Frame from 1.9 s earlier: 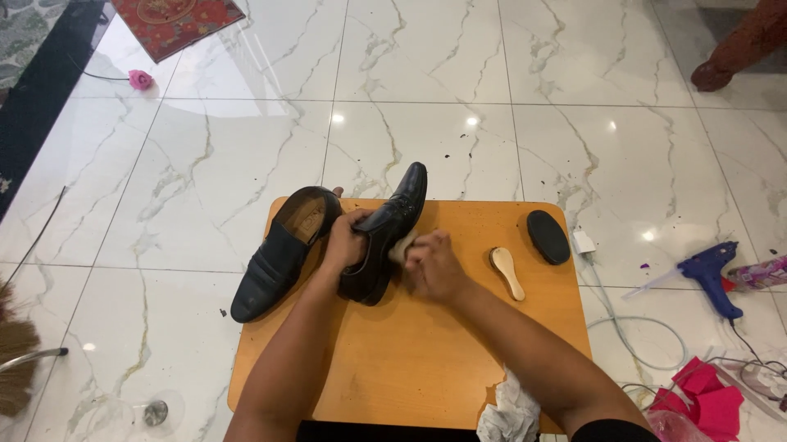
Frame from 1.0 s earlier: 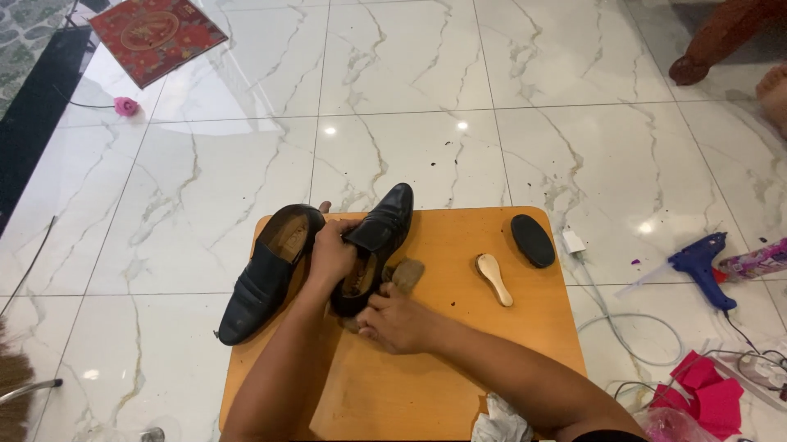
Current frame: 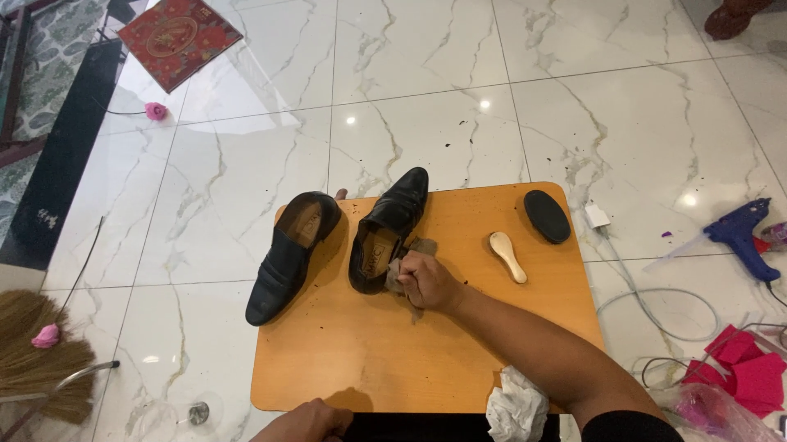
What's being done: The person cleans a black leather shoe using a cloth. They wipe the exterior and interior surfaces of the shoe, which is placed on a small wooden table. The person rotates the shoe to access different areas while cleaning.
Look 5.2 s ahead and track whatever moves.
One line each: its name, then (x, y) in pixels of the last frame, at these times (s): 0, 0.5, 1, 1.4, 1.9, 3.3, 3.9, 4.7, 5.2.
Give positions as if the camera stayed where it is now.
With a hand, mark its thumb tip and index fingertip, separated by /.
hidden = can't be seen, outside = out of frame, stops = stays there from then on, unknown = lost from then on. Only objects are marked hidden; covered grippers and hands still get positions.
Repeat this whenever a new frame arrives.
black leather shoe: (389, 227) (400, 204) (393, 196) (386, 211) (380, 217) (386, 215) (383, 211) (376, 212) (383, 213)
brown cleaning cloth: (406, 264) (425, 235) (414, 232) (399, 234) (396, 241) (398, 266) (391, 263) (407, 240) (410, 238)
left hand: outside/(339, 438) (409, 279)/(398, 249) (405, 256)/(382, 238) (381, 250)/(366, 238) (373, 261)/(355, 244) (375, 254)/(364, 246) (367, 242)/(361, 241) (346, 231)/(346, 239) (358, 226)/(356, 222)
right hand: (400, 279)/(403, 278) (455, 212)/(447, 221) (426, 226)/(425, 232) (400, 248)/(405, 246) (398, 252)/(405, 253) (394, 302)/(403, 300) (409, 285)/(404, 288) (441, 253)/(440, 250) (428, 253)/(432, 254)

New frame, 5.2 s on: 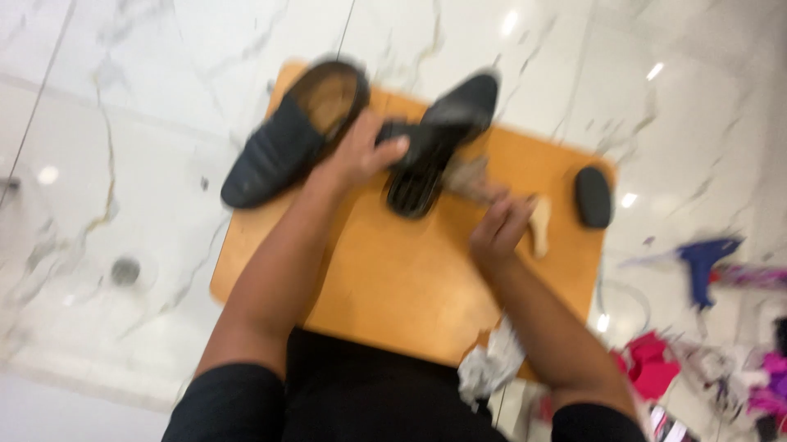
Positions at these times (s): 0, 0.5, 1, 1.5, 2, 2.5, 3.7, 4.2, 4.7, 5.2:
black leather shoe: (443, 133) (445, 135) (449, 137) (451, 141) (453, 151) (456, 149) (452, 146) (451, 151) (457, 144) (455, 151)
brown cleaning cloth: (467, 178) (428, 189) (428, 191) (437, 197) (449, 195) (447, 196) (435, 198) (449, 193) (437, 202) (432, 205)
left hand: (417, 142)/(407, 131) (427, 160)/(416, 157) (430, 167)/(414, 167) (428, 176)/(411, 169) (429, 187)/(411, 174) (430, 179)/(412, 170) (420, 177)/(406, 165) (424, 181)/(408, 166) (426, 185)/(410, 168) (427, 187)/(413, 175)
right hand: (486, 205)/(482, 204) (406, 225)/(414, 220) (404, 226)/(410, 223) (425, 236)/(429, 231) (462, 197)/(471, 197) (445, 218)/(453, 223) (420, 239)/(428, 238) (462, 192)/(467, 194) (426, 236)/(429, 235) (422, 230)/(434, 231)

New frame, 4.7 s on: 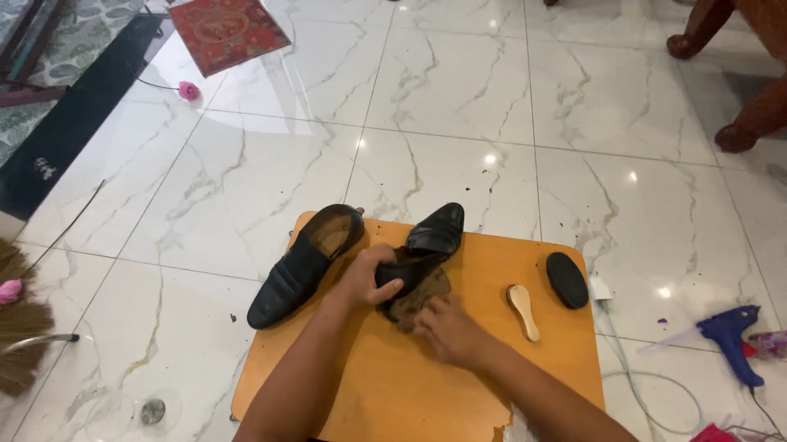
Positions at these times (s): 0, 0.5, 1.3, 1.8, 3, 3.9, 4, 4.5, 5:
black leather shoe: (422, 248) (423, 254) (429, 255) (442, 244) (449, 249) (453, 244) (454, 244) (459, 253) (466, 250)
brown cleaning cloth: (422, 298) (417, 301) (449, 298) (428, 269) (447, 267) (451, 274) (450, 274) (454, 273) (446, 278)
left hand: (401, 281)/(391, 272) (404, 283)/(395, 277) (405, 283)/(398, 284) (426, 302)/(414, 290) (431, 317)/(423, 266) (425, 303)/(424, 281) (434, 313)/(422, 281) (432, 300)/(416, 274) (435, 325)/(415, 263)
right hand: (417, 329)/(420, 329) (411, 324)/(423, 324) (447, 309)/(469, 320) (438, 291)/(432, 271) (442, 285)/(448, 263) (447, 296)/(449, 272) (447, 296)/(450, 273) (450, 295)/(458, 272) (440, 296)/(442, 279)

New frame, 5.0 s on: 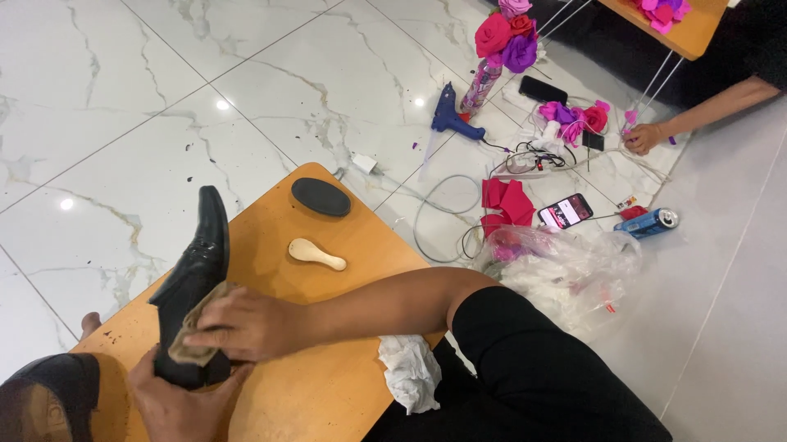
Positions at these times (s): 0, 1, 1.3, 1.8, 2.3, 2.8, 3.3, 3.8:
black leather shoe: (194, 277) (162, 304) (154, 312) (150, 312) (154, 310) stops
brown cleaning cloth: (199, 327) (168, 360) (164, 365) stops
left hand: (245, 362)/(151, 351) (194, 389)/(133, 380) (192, 397)/(129, 386) (188, 399)/(128, 387) (193, 395)/(133, 381) stops
right hand: (217, 343)/(190, 338) (190, 361)/(149, 376) (190, 362)/(149, 380) stops

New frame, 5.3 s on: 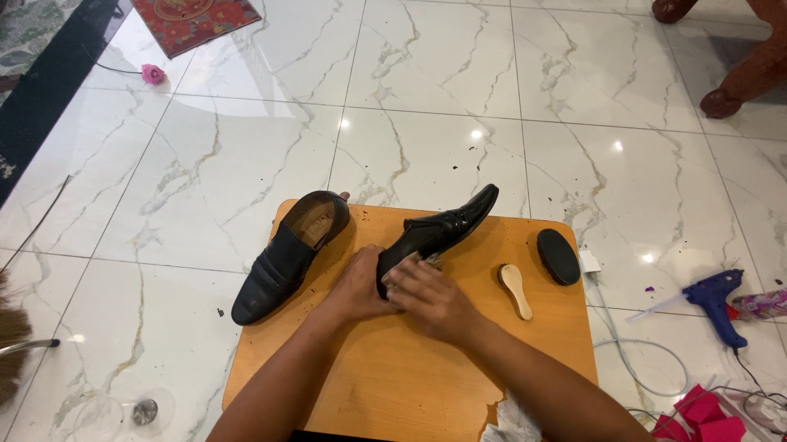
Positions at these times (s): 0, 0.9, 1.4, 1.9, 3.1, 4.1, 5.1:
brown cleaning cloth: (408, 266) (402, 268) (432, 251) (434, 245) (438, 242) (419, 266) (403, 281)
right hand: (401, 304)/(387, 293) (404, 300)/(386, 294) (448, 261)/(438, 234) (444, 255)/(444, 246) (436, 265)/(434, 256) (421, 282)/(421, 278) (396, 304)/(396, 303)

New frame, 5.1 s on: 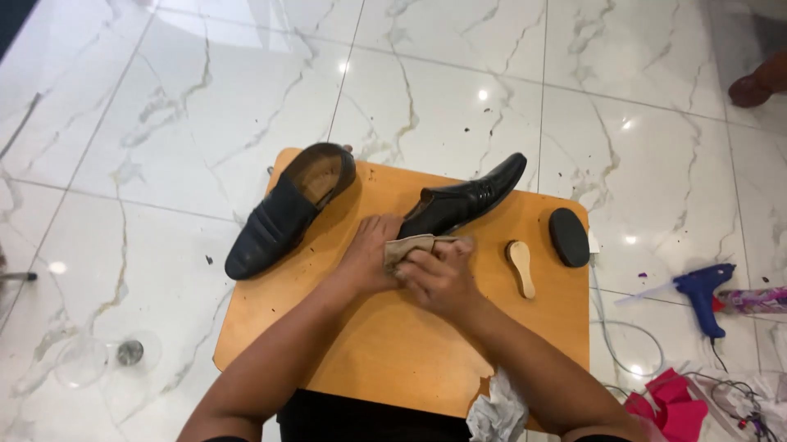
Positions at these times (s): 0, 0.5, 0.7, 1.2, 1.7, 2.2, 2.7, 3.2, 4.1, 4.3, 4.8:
brown cleaning cloth: (411, 250) (435, 231) (421, 244) (448, 230) (434, 245) (430, 249) (430, 249) (430, 249) (434, 246) stops
left hand: (406, 279)/(405, 226) (413, 277)/(400, 245) (415, 285)/(405, 228) (423, 298)/(406, 230) (427, 288)/(407, 231) (425, 286)/(407, 232) (426, 286)/(406, 233) (425, 286)/(406, 232) (420, 266)/(409, 225) stops
right hand: (401, 274)/(401, 273) (435, 250)/(433, 250) (416, 263)/(415, 262) (446, 243)/(445, 246) (431, 267)/(430, 266) (428, 267)/(426, 263) (429, 264)/(426, 261) (430, 265)/(427, 263) (432, 265)/(431, 265) stops

